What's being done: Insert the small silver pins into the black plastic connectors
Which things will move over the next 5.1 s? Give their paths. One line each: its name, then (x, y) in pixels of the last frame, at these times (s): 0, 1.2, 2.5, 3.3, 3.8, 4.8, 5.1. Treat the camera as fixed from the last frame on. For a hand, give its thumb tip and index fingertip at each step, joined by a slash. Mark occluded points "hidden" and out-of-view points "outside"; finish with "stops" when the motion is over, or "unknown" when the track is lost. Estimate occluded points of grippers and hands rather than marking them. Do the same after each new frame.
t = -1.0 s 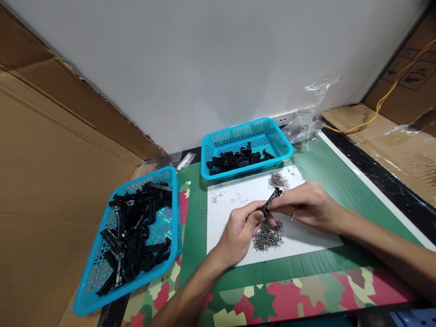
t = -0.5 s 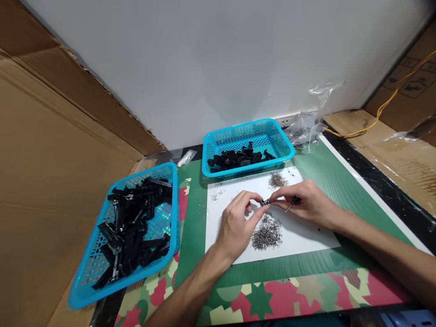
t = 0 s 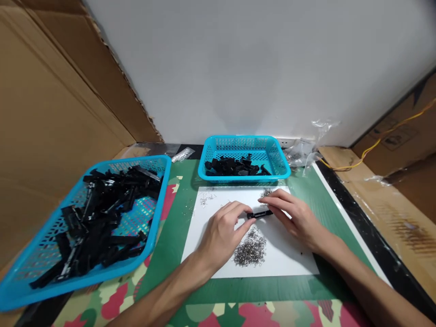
left hand: (253, 219)/(253, 215) (254, 221)/(256, 220) (274, 172)/(269, 172) (149, 180)/(155, 177) (134, 172)/(152, 165) (270, 214)/(258, 200) (267, 217)/(258, 203)
right hand: (271, 207)/(258, 204) (256, 210)/(258, 220) (303, 195)/(294, 192) (291, 198)/(288, 200) (290, 222)/(288, 222) stops

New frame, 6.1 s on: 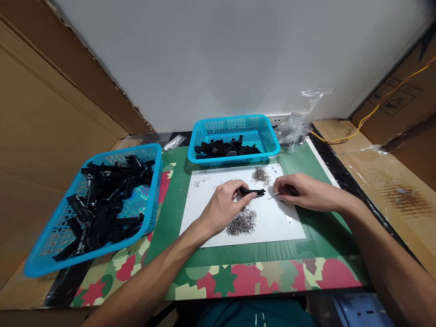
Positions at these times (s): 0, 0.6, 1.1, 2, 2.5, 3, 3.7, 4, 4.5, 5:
thin silver metal tool: (272, 197) (266, 186) (266, 188) (264, 191) (267, 192) (266, 187) (263, 190) (269, 185) (269, 187) (270, 190)
left hand: (256, 194)/(251, 194) (254, 193)/(254, 191) (256, 196)/(258, 197) (257, 200)/(258, 199) (259, 203)/(261, 201) (257, 195)/(258, 193) (255, 194)/(255, 196) (260, 202)/(257, 187) (259, 203)/(261, 189) (259, 202)/(261, 190)
right hand: (278, 197)/(280, 199) (268, 184)/(276, 188) (255, 191)/(259, 194) (264, 193)/(261, 194) (260, 195)/(262, 198) (259, 189)/(262, 192) (256, 195)/(258, 197) (267, 190)/(270, 193) stops

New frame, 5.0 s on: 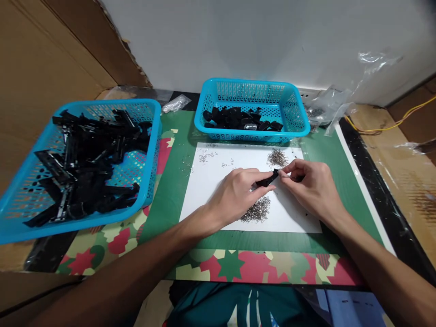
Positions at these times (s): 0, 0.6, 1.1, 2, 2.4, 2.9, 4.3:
black plastic connector: (267, 180) (266, 179) (266, 179) (264, 176) (260, 162) (256, 154) (262, 161)
thin silver metal tool: (285, 175) (285, 175) (305, 154) (297, 163) (293, 168) (276, 172) (276, 200)
left hand: (274, 187)/(277, 174) (273, 185)/(277, 174) (272, 187)/(274, 175) (273, 180)/(276, 174) (266, 167)/(267, 160) (258, 158)/(263, 154) (273, 178)/(258, 182)
right hand: (282, 176)/(282, 178) (282, 177)/(280, 179) (298, 156)/(294, 158) (283, 162)/(284, 170) (284, 173)/(291, 185) (274, 177)/(269, 180) (275, 181)/(267, 184)

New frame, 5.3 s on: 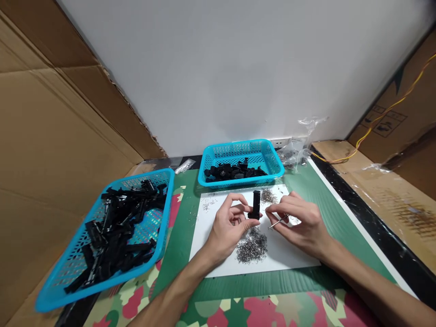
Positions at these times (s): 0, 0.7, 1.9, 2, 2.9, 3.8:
black plastic connector: (255, 205) (257, 208) (264, 210) (263, 212) (261, 218) (259, 219)
thin silver metal tool: (276, 223) (273, 237) (275, 226) (275, 225) hidden hidden
left hand: (261, 220)/(246, 206) (263, 223)/(254, 198) (262, 216)/(262, 200) (263, 220)/(257, 198) (262, 223)/(263, 217) (263, 224)/(265, 222)
right hand: (272, 213)/(267, 217) (267, 220)/(264, 226) (268, 213)/(263, 219) (268, 212)/(264, 217) (269, 206)/(269, 204) (265, 209)/(268, 208)

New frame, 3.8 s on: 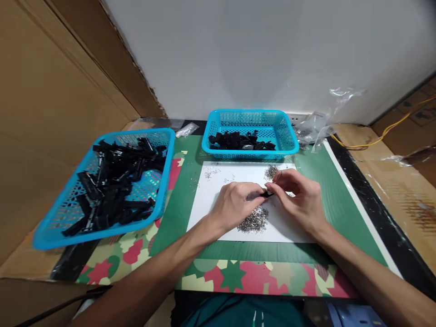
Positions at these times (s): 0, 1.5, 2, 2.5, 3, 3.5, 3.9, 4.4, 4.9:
black plastic connector: hidden hidden hidden hidden hidden hidden (141, 169) (252, 176) (266, 193)
left hand: (264, 199)/(266, 197) (278, 155)/(283, 145) (150, 168)/(164, 165) (151, 168)/(148, 171) (155, 176)/(146, 181) (141, 188)/(139, 184) (141, 171)/(130, 174) (256, 173)/(255, 176) (257, 193)/(272, 176)
right hand: (271, 184)/(274, 184) (313, 155)/(300, 171) (278, 197)/(279, 200) (271, 207)/(270, 209) (273, 207)/(271, 207) (277, 200)/(280, 206) (280, 200)/(279, 201) (280, 189)/(277, 180) (281, 191)/(288, 190)

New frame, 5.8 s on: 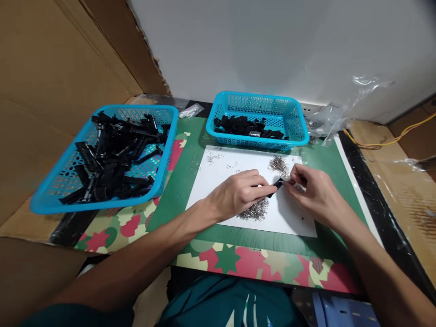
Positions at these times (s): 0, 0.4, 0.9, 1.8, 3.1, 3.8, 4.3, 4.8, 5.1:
thin silver metal tool: (286, 182) (285, 183) (284, 187) (287, 191) (290, 198) (291, 200) (300, 171) (291, 172) (286, 177)
left hand: (266, 191)/(276, 191) (265, 193)/(277, 194) (267, 191)/(276, 186) (268, 194)/(276, 192) (274, 206)/(275, 201) (273, 200)/(276, 197) (270, 194)/(275, 190) stops
right hand: (290, 184)/(302, 186) (288, 185)/(298, 188) (290, 184)/(301, 190) (291, 187)/(304, 193) (295, 191)/(297, 197) (301, 194)/(304, 200) (298, 172)/(300, 174) (294, 167)/(296, 170) (288, 170)/(292, 175)

